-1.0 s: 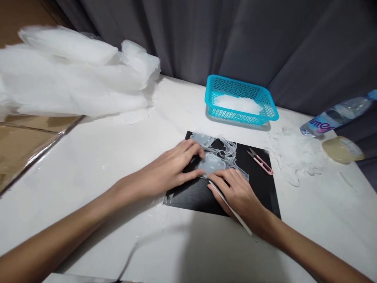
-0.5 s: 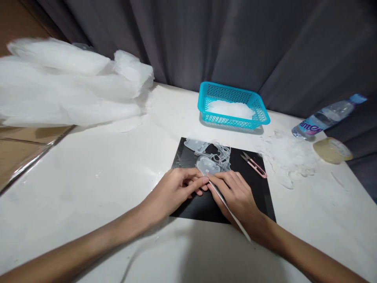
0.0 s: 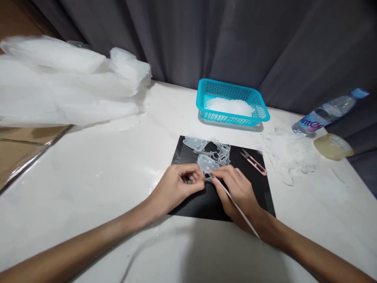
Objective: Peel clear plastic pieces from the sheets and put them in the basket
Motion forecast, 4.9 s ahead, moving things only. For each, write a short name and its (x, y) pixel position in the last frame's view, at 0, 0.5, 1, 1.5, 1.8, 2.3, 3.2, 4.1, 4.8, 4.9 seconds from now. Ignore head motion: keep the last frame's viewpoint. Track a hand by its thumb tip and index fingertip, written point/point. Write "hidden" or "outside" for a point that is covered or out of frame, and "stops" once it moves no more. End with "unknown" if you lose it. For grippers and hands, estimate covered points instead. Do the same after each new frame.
clear square plastic piece: (208, 164) (219, 150) (198, 172) (196, 173) (194, 179) (195, 183) (193, 167) (198, 165) (198, 172) (199, 173)
tangled clear plastic trimmings: (216, 153) (214, 161) (215, 157) (213, 156) (212, 156) (212, 156) (215, 157) (216, 151) stops
white pen-shaped tool: (237, 208) (268, 164) (280, 185) (238, 203) (240, 209) (243, 208) (246, 208) (244, 213) (259, 200) (258, 201)
left hand: (205, 182)/(202, 187) (198, 169)/(185, 176) (207, 174)/(203, 176) (206, 169)/(199, 176) (208, 177)/(203, 181) (211, 180)/(204, 185) (206, 157)/(201, 163) (213, 168)/(210, 158) (212, 168)/(199, 170) (212, 169)/(200, 170)
right hand: (216, 180)/(210, 175) (237, 148)/(231, 148) (237, 159)/(227, 164) (216, 177)/(210, 177) (213, 180)/(211, 183) (214, 181)/(213, 184) (224, 173)/(223, 181) (213, 181)/(218, 179) (222, 169)/(220, 181) (220, 172)/(219, 183)

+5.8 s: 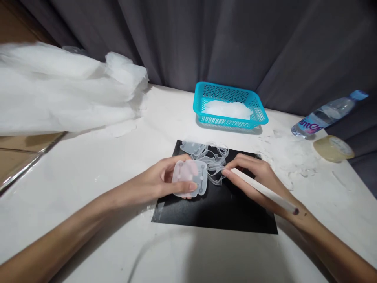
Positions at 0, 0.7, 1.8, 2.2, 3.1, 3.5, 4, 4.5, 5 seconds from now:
clear square plastic piece: (190, 178) (192, 184) (190, 193) (191, 193) (180, 183) (185, 185) (185, 187) (190, 184) (197, 190)
white pen-shaped tool: (265, 191) (241, 198) (260, 199) (248, 202) (253, 188) (235, 185) (283, 170) (353, 148) (247, 198)
left hand: (199, 189)/(196, 181) (203, 183)/(195, 185) (208, 191)/(200, 191) (206, 184)/(198, 192) (192, 172)/(185, 180) (200, 172)/(191, 184) (196, 168)/(186, 185) (190, 157)/(200, 174) (203, 177)/(206, 181)
right hand: (227, 171)/(227, 176) (212, 184)/(203, 181) (226, 173)/(222, 175) (211, 185)/(209, 192) (227, 166)/(225, 167) (214, 173)/(218, 156) unknown

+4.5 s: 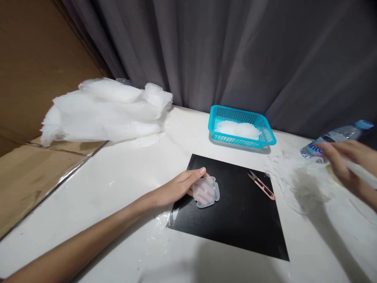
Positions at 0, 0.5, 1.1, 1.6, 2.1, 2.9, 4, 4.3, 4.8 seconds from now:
clear square plastic piece: (206, 192) (211, 198) (213, 205) (215, 206) (216, 198) (217, 197) (219, 194) (218, 190) (232, 114)
white pen-shaped tool: (361, 172) (258, 211) (274, 196) (267, 190) (263, 205) (264, 200) (275, 182) (267, 183) (257, 180)
left hand: (207, 168)/(214, 184) (217, 186)/(219, 191) (218, 191)/(211, 200) (219, 193)/(212, 202) (218, 189)/(215, 196) (207, 164)/(218, 186) (210, 169)/(219, 184) (205, 163)/(217, 180) (230, 95)/(233, 112)
right hand: (319, 151)/(316, 154) (225, 189)/(219, 190) (233, 180)/(231, 187) (230, 183)/(228, 189) (228, 192)/(226, 198) (229, 189)/(229, 197) (246, 164)/(241, 171) (241, 167)/(237, 175) (235, 168)/(232, 175)

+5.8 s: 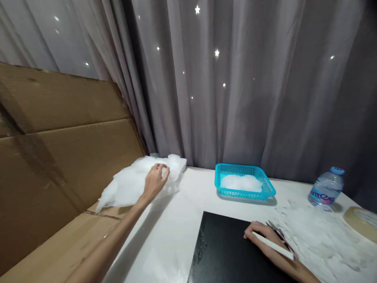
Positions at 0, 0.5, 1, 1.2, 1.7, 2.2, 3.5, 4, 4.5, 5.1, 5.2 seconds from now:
white pen-shaped tool: (273, 245) (274, 246) (275, 247) (276, 247) (274, 257) (284, 280) (268, 266) (326, 242) (352, 214) (290, 199) (291, 202)
sheet of molded clear plastic pieces: (150, 165) (153, 164) (149, 146) (190, 182) (224, 230) (233, 234) (231, 237) (236, 218) (247, 248) (241, 256) (241, 258)
left hand: (169, 170)/(167, 164) (162, 160)/(158, 157) (140, 135)/(141, 134) (171, 171)/(178, 169) (216, 205)/(217, 203) (246, 270)/(236, 221) (221, 223)/(237, 222) (192, 190)/(200, 185) (204, 195)/(207, 195) (213, 202)/(208, 204) (216, 205)/(209, 206)
right hand: (247, 229)/(248, 240) (247, 229)/(250, 241) (248, 229)/(249, 240) (248, 227)/(249, 239) (247, 238)/(251, 241) (252, 227)/(253, 238) (243, 228)/(235, 222) (275, 202)/(271, 195) (277, 196)/(271, 198) (267, 189)/(267, 203) (267, 192)/(270, 207)

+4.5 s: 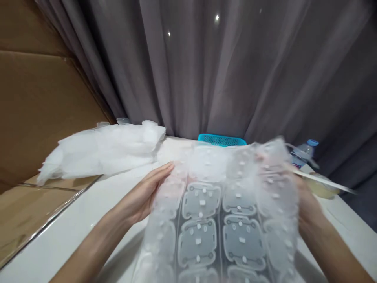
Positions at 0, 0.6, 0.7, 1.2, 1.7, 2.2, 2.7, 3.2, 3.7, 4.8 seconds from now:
white pen-shaped tool: (323, 181) (264, 169) (263, 171) (256, 192) (233, 203) (218, 198) (165, 160) (168, 168) (169, 168) (163, 173)
pink thread snips: (255, 201) (255, 201) (255, 201) (255, 201) (253, 198) (251, 195) (250, 192) (253, 198) (260, 204) (268, 202)
sheet of molded clear plastic pieces: (219, 216) (212, 220) (212, 221) (211, 221) (211, 221) (212, 224) stops
left hand: (176, 167)/(180, 167) (188, 174)/(182, 176) (191, 176)/(183, 177) (193, 174)/(190, 167) (194, 181)/(186, 170) (216, 209)/(216, 203) (160, 169)/(160, 164) (163, 174)/(161, 179) (175, 182)/(169, 180) (182, 221)/(180, 185)
right hand: (255, 166)/(248, 168) (244, 161)/(241, 173) (244, 163)/(244, 176) (254, 182)/(246, 181) (238, 187)/(237, 190) (230, 188)/(228, 190) (248, 190)/(249, 186) (256, 199)/(254, 196) (265, 205)/(266, 208) (261, 200)/(272, 210)

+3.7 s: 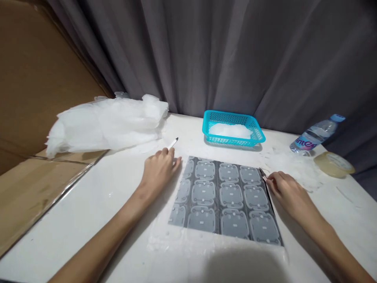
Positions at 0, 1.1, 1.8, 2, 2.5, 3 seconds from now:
pink thread snips: (266, 179) (276, 177) (254, 180) (251, 181) stops
left hand: (179, 158)/(172, 156) (188, 192)/(184, 161) (190, 202)/(177, 207) (184, 206)/(175, 212) (189, 200)/(182, 205) outside/(183, 247)
right hand: (269, 180)/(270, 183) (267, 175)/(277, 185) (252, 182)/(254, 189) (249, 184)/(250, 188) (250, 183)/(251, 188) (246, 181)/(249, 186)

